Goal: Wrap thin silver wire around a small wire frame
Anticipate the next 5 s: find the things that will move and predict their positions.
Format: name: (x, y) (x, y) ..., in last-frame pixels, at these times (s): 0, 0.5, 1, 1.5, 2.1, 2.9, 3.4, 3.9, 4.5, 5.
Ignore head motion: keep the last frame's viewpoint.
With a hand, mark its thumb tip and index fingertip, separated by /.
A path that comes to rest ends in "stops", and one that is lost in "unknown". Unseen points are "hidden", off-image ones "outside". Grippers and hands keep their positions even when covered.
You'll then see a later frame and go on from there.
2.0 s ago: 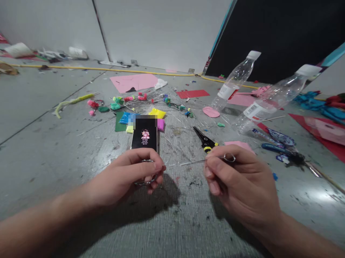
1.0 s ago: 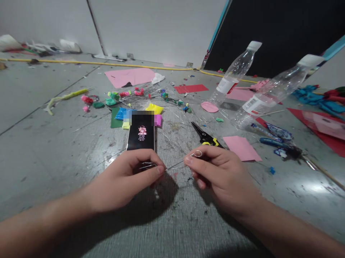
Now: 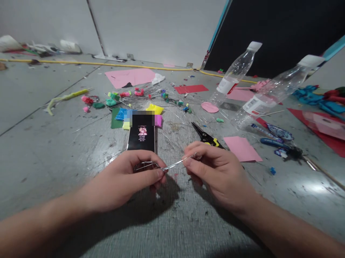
small silver wire frame: (148, 166) (149, 169) (150, 175) (147, 175) (147, 168) (148, 176) (148, 168) (146, 171) (145, 169) (143, 166)
thin silver wire with looped end: (179, 162) (180, 168) (178, 178) (176, 180) (175, 177) (178, 190) (175, 177) (177, 173) (177, 170) (174, 172)
left hand: (170, 176)/(166, 178) (167, 178)/(164, 184) (157, 180)/(163, 186) (159, 182)/(160, 190) (164, 176)/(165, 182) (165, 195)/(158, 194) (161, 183)/(154, 187) (167, 177)/(153, 183) (169, 179)/(152, 181) (159, 176)/(151, 181)
right hand: (181, 160)/(184, 168) (180, 167)/(182, 175) (176, 181)/(183, 187) (176, 182)/(183, 191) (179, 180)/(182, 191) (177, 196)/(188, 200) (178, 181)/(173, 183) (183, 178)/(181, 181) (182, 173)/(177, 176) (175, 173)/(181, 180)

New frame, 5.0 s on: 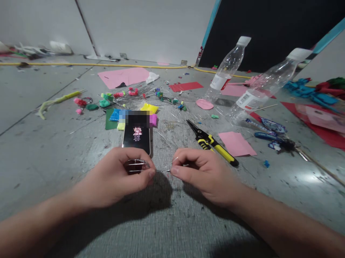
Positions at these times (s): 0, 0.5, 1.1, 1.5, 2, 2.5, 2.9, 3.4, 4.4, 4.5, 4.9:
small silver wire frame: (137, 166) (138, 177) (138, 166) (139, 170) (135, 176) (138, 177) (135, 167) (141, 169) (133, 160) (133, 163) (137, 175)
thin silver wire with looped end: (169, 171) (172, 189) (171, 178) (174, 189) (174, 181) (177, 189) (174, 169) (170, 154) (169, 158) (168, 160) (169, 165)
left hand: (153, 175)/(146, 181) (151, 184)/(150, 193) (155, 177)/(148, 183) (158, 188)/(150, 187) (159, 180)/(146, 185) (162, 176)/(148, 187) (161, 175)/(152, 180) (155, 165)/(155, 169) (151, 161)/(146, 170) (149, 163)/(148, 171) (152, 169)/(152, 177)
right hand: (169, 171)/(176, 178) (175, 192)/(178, 190) (174, 180)/(172, 177) (176, 193)/(171, 190) (177, 185)/(173, 186) (180, 197)/(175, 199) (172, 168)/(185, 179) (169, 148)/(174, 160) (172, 160)/(172, 167) (171, 160)/(175, 168) (166, 163)/(178, 167)

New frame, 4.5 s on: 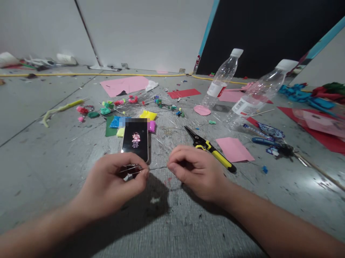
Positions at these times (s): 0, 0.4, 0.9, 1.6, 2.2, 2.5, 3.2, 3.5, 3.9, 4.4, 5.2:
small silver wire frame: (130, 171) (134, 183) (133, 176) (132, 168) (132, 174) (134, 176) (142, 181) (143, 184) (145, 178) (144, 176) (141, 186)
thin silver wire with looped end: (164, 167) (165, 172) (167, 185) (167, 169) (166, 167) (163, 168) (164, 180) (166, 179) (168, 179) (169, 182) (166, 176)
left hand: (146, 171)/(145, 178) (149, 176)/(149, 185) (146, 193)/(156, 200) (151, 171)/(146, 180) (143, 171)/(147, 179) (147, 174)/(150, 182) (151, 184)/(154, 189) (151, 187)/(156, 192) (152, 185)/(156, 192) (162, 186)/(154, 194) (161, 174)/(153, 186)
right hand: (167, 167)/(171, 175) (162, 171)/(174, 174) (170, 182)/(176, 183) (171, 170)/(173, 177) (163, 166)/(172, 170) (161, 169)/(161, 168) (164, 181)/(164, 188) (166, 180)/(167, 188) (166, 181)/(166, 187) (166, 187)/(168, 191) (174, 175)/(164, 194)

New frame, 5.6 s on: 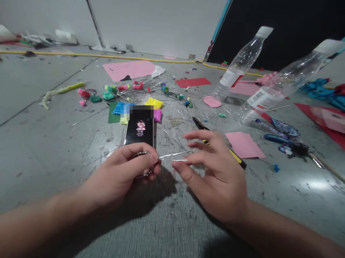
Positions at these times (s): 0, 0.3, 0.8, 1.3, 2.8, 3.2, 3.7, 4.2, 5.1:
small silver wire frame: (143, 163) (145, 163) (148, 173) (145, 174) (146, 169) (147, 166) (150, 170) (149, 174) (146, 170)
thin silver wire with looped end: (176, 154) (181, 155) (184, 174) (178, 183) (172, 171) (172, 172) (175, 170) (176, 172) (175, 169)
left hand: (168, 157)/(158, 163) (168, 162)/(160, 169) (170, 172)/(159, 179) (161, 183)/(158, 190) (163, 173)/(158, 183) (161, 173)/(158, 184) (160, 171)/(159, 176) (160, 177)/(158, 185) (158, 171)/(161, 180)
right hand: (175, 160)/(178, 168) (171, 162)/(170, 163) (175, 171)/(175, 182) (167, 185)/(172, 183) (170, 172)/(170, 181) (171, 173)/(169, 181) (173, 171)/(175, 180) (170, 175)/(175, 184) (167, 172)/(173, 180)

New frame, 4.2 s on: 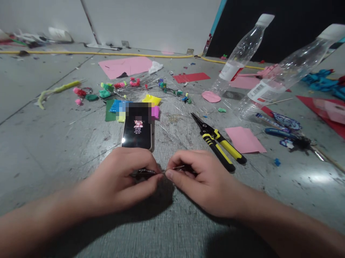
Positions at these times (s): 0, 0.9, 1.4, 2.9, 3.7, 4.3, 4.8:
small silver wire frame: (146, 172) (143, 168) (139, 160) (137, 163) (136, 167) (135, 158) (139, 163)
thin silver wire with looped end: (174, 169) (173, 166) (171, 167) (171, 164) (171, 162) (172, 163) (176, 156)
left hand: (158, 175)/(156, 183) (155, 169)/(158, 178) (158, 166)/(153, 177) (153, 165)/(152, 174) (150, 168)/(156, 176) (155, 163)/(151, 172) (166, 164)/(152, 167)
right hand: (168, 173)/(173, 182) (164, 169)/(171, 177) (170, 170)/(172, 177) (167, 168)/(171, 168) (168, 173)/(174, 173) (169, 173)/(175, 166) (178, 160)/(174, 165)

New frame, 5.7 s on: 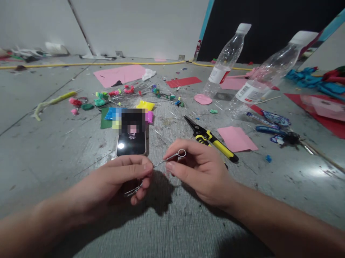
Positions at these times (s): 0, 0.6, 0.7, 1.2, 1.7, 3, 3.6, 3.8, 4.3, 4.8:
small silver wire frame: (136, 185) (139, 204) (146, 202) (139, 175) (137, 184) (132, 167) (131, 164) (132, 164) (135, 163) (138, 165)
thin silver wire with looped end: (170, 158) (170, 169) (170, 167) (160, 162) (166, 164) (161, 159) (162, 157) (164, 158) (165, 154) (167, 158)
left hand: (157, 165)/(146, 178) (157, 181)/(148, 202) (158, 178)/(154, 195) (158, 172)/(154, 182) (155, 189)/(157, 178) (154, 167)/(147, 178) (150, 164)/(148, 171) (149, 165)/(147, 173) (149, 163)/(150, 169) (152, 167)/(152, 179)
right hand: (167, 164)/(165, 163) (167, 176)/(166, 177) (167, 175)/(167, 178) (157, 173)/(160, 170) (161, 174)/(159, 174) (156, 165)/(156, 161) (158, 160)/(162, 160) (158, 161)/(162, 164) (159, 154)/(169, 161) (164, 155)/(173, 168)

